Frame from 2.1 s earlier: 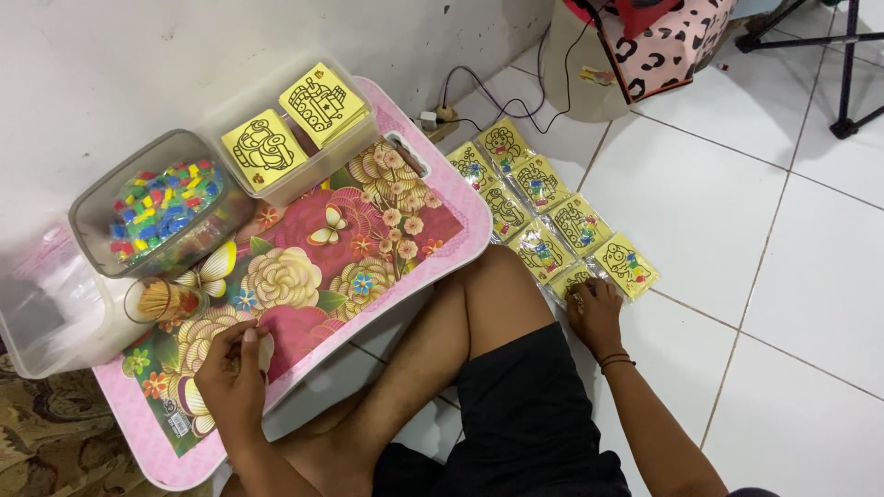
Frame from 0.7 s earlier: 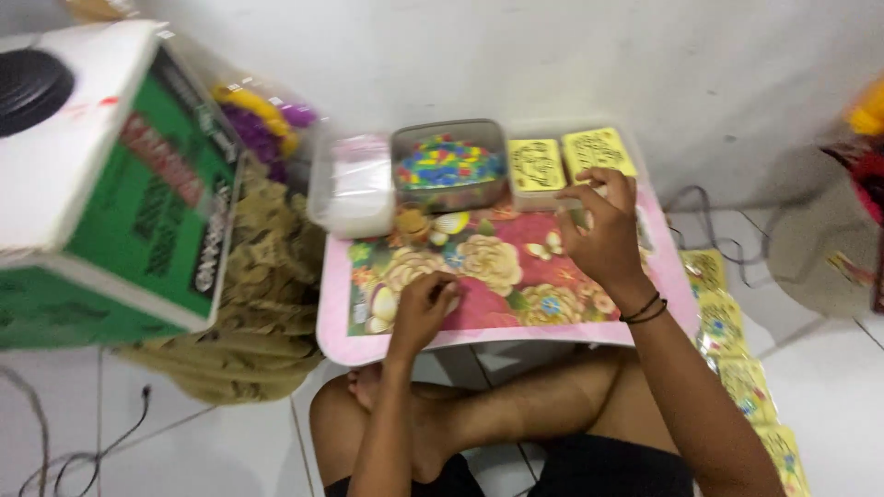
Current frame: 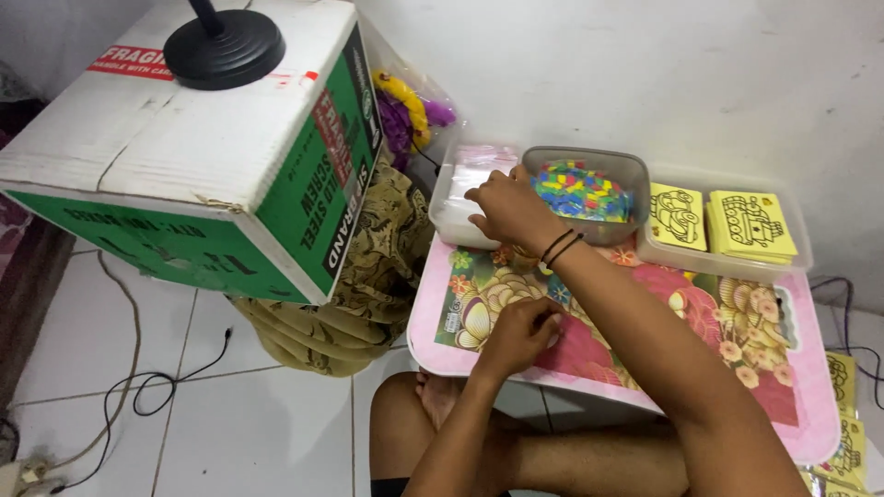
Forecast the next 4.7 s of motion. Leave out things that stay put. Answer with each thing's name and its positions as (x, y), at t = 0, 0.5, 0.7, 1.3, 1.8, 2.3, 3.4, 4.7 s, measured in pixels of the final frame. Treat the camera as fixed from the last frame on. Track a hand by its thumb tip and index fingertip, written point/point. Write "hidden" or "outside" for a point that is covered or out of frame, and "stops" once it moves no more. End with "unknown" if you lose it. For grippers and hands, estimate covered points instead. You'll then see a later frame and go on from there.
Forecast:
small clear plastic bag: (477, 193) (482, 203) (536, 270) (537, 323) (561, 344) (575, 337) (573, 339) (578, 334)
left hand: (557, 321)/(562, 320) (554, 322)/(561, 319) (548, 317)/(557, 321) (535, 319)/(539, 296) (554, 333)/(562, 303) (561, 338)/(562, 336) (559, 340)/(556, 331) (548, 329)/(538, 287)
right hand: (476, 220)/(475, 202) (495, 200)/(484, 190) (549, 251)/(540, 252) (595, 379)/(581, 376) (580, 332)/(577, 334) (597, 324)/(594, 326) (595, 331)/(624, 286) (624, 313)/(644, 301)

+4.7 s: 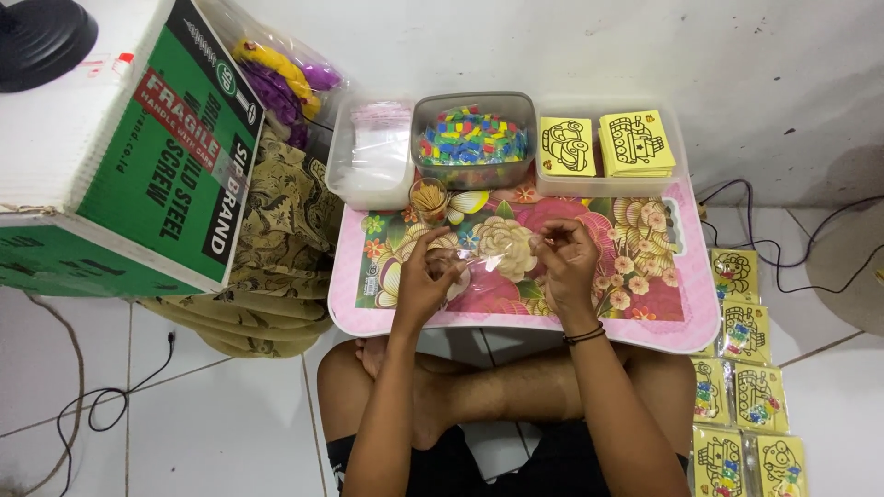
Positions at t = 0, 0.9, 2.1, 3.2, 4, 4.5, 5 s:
small clear plastic bag: (490, 266) (495, 254) (487, 258) (463, 260) (460, 257) (453, 260) (457, 252)
yellow card with tank drawing: (637, 141) (637, 141) (637, 141) (635, 133) (630, 141) (637, 139) (580, 195)
left hand: (462, 268)/(447, 229) (463, 267)/(447, 230) (457, 260)/(453, 256) (452, 248)/(456, 256) stops
right hand: (529, 239)/(546, 223) (529, 234)/(558, 202) (534, 243)/(552, 208) (642, 158)/(628, 140) (660, 151)/(628, 138) (664, 122)/(639, 127) (609, 239)/(599, 215)

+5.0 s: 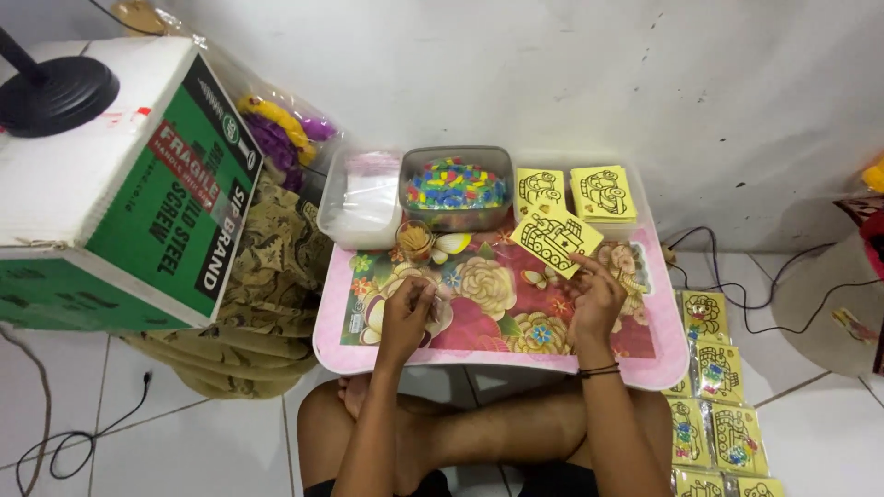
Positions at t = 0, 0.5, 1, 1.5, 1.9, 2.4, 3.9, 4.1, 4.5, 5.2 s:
small clear plastic bag: (442, 290) (439, 291) (441, 298) (441, 296) (444, 297) (446, 298) (477, 293) (476, 292) (480, 291) (467, 293)
yellow card with tank drawing: (555, 239) (547, 256) (534, 263) (534, 261) (528, 268) (536, 267) (496, 288) (494, 284) (484, 287) (455, 293)
left hand: (435, 288)/(438, 293) (432, 287)/(435, 290) (433, 288)/(435, 291) (431, 285)/(431, 286) (435, 289)/(441, 293) (433, 290)/(442, 296) (451, 304)/(452, 294) (451, 304)/(449, 304) (448, 311)/(442, 284) (448, 311)/(438, 276)
right hand: (584, 279)/(574, 257) (563, 288)/(593, 258) (557, 289)/(579, 254) (557, 289)/(582, 254) (555, 289)/(572, 255) (562, 286)/(575, 254) (531, 287)/(536, 272) (530, 286)/(536, 269) (523, 290)/(524, 278) (503, 309)/(494, 295)

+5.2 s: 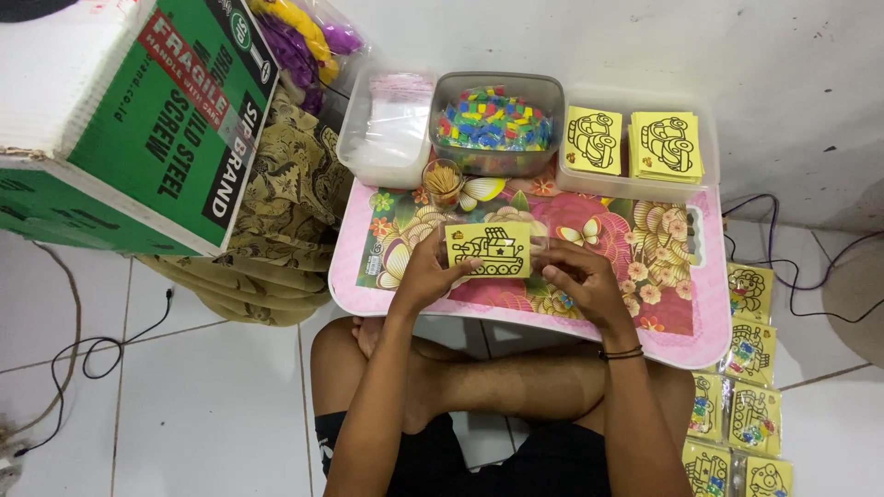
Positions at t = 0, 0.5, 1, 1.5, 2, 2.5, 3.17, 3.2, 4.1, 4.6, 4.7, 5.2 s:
small clear plastic bag: (500, 250) (493, 251) (490, 247) (488, 245) (484, 244) (487, 241) (484, 242) (485, 242) (486, 245) (489, 255) stops
yellow card with tank drawing: (489, 250) (479, 251) (476, 248) (477, 246) (476, 244) (477, 243) (470, 244) (470, 244) (472, 249) stops
small packet of multicolored pieces: hidden hidden hidden hidden (473, 126) (519, 116) (563, 232) (562, 233) (494, 231) (488, 243) (485, 244) (474, 240)
left hand: (477, 267)/(468, 228) (476, 269)/(469, 236) (474, 262)/(467, 232) (477, 260)/(468, 236) (476, 258)/(468, 239) (476, 257)/(468, 239) (477, 258)/(460, 245) (477, 258)/(460, 246) (466, 250)/(459, 243) (469, 257)/(464, 250) (470, 256)/(465, 250) (463, 250)/(464, 251)
right hand: (540, 271)/(531, 255) (544, 278)/(544, 267) (579, 252)/(595, 241) (521, 149)/(514, 142) (476, 139)/(478, 131) (538, 110)/(535, 96) (579, 227)/(579, 215) (580, 227)/(580, 215) (519, 237)/(531, 208) (501, 248)/(507, 238) (497, 250)/(505, 240) (491, 251)/(497, 245)

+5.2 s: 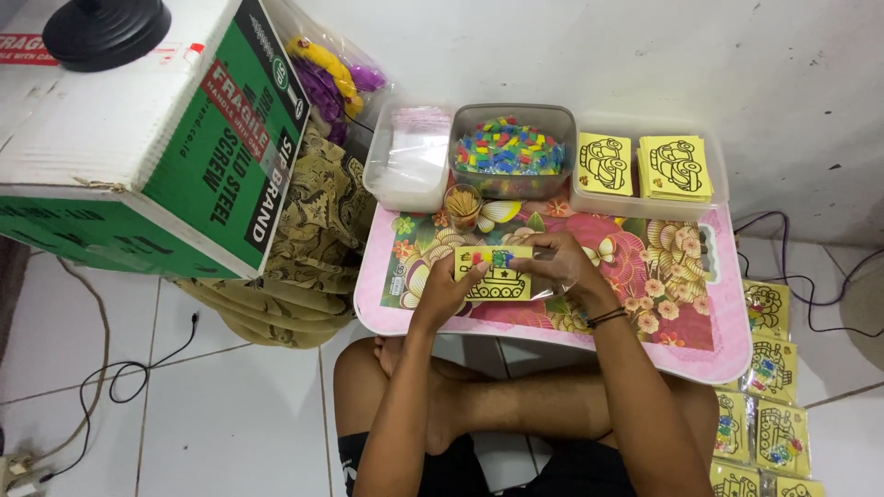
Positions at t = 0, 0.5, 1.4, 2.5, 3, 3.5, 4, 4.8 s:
small clear plastic bag: (506, 272) (508, 273) (492, 265) (498, 260) (498, 260) (492, 259) (489, 248) (488, 247)
yellow card with tank drawing: (493, 273) (496, 273) (488, 266) (487, 261) (484, 262) (480, 260) (477, 252) (476, 251)
small packet of multicolored pieces: (492, 258) (485, 255) (475, 247) (474, 247) (470, 244) (466, 241) stops
wooden toothpick: hidden hidden hidden (557, 200) (553, 248) (512, 253) hidden hidden
left hand: (481, 269)/(482, 269) (478, 269)/(482, 276) (470, 256)/(476, 265) (468, 253)/(473, 265) (461, 250)/(471, 257) (457, 248)/(469, 250) (452, 244)/(464, 246) (453, 243)/(465, 243)
right hand: (509, 268)/(514, 263) (503, 262)/(504, 253) (478, 214)/(467, 212) (568, 206)/(572, 197) (562, 259)/(560, 249) (509, 271)/(510, 260) (575, 231)/(531, 244) (540, 247)/(519, 246)

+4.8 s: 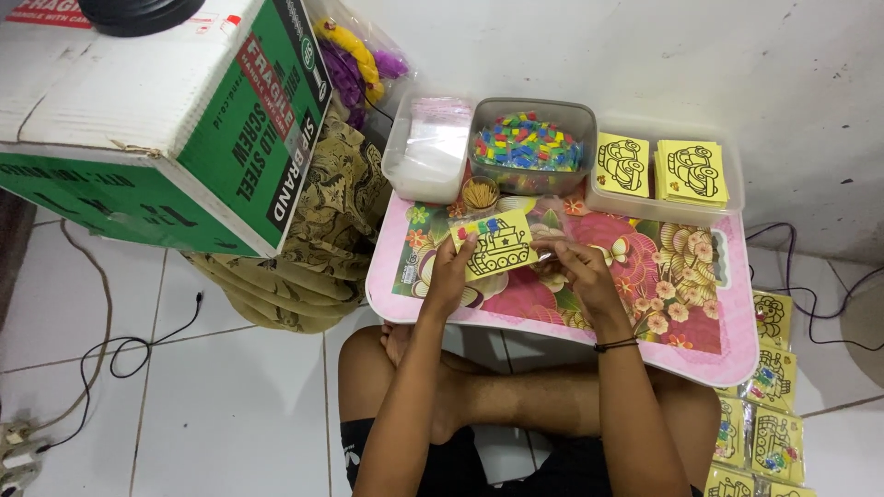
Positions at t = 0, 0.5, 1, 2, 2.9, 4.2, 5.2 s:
small clear plastic bag: (506, 242) (510, 243) (535, 276) (532, 286) (526, 288) (535, 279) (749, 332)
yellow card with tank drawing: (493, 244) (499, 245) (535, 285) (532, 291) (525, 291) (535, 280) (752, 334)
small packet of multicolored pieces: (479, 229) (483, 232) (526, 292) (523, 300) (517, 299) (529, 291) (753, 333)
left hand: (470, 236)/(482, 237) (478, 239)/(489, 238) (503, 262)/(493, 228) (487, 255)/(502, 236) (501, 264)/(498, 242) (501, 265)/(495, 236) (510, 269)/(519, 262)
right hand: (558, 243)/(537, 242) (535, 256)/(545, 227) (554, 257)/(597, 207) (551, 265)/(548, 260) (545, 267)/(549, 259) (553, 268)/(569, 230) (779, 356)/(799, 331)

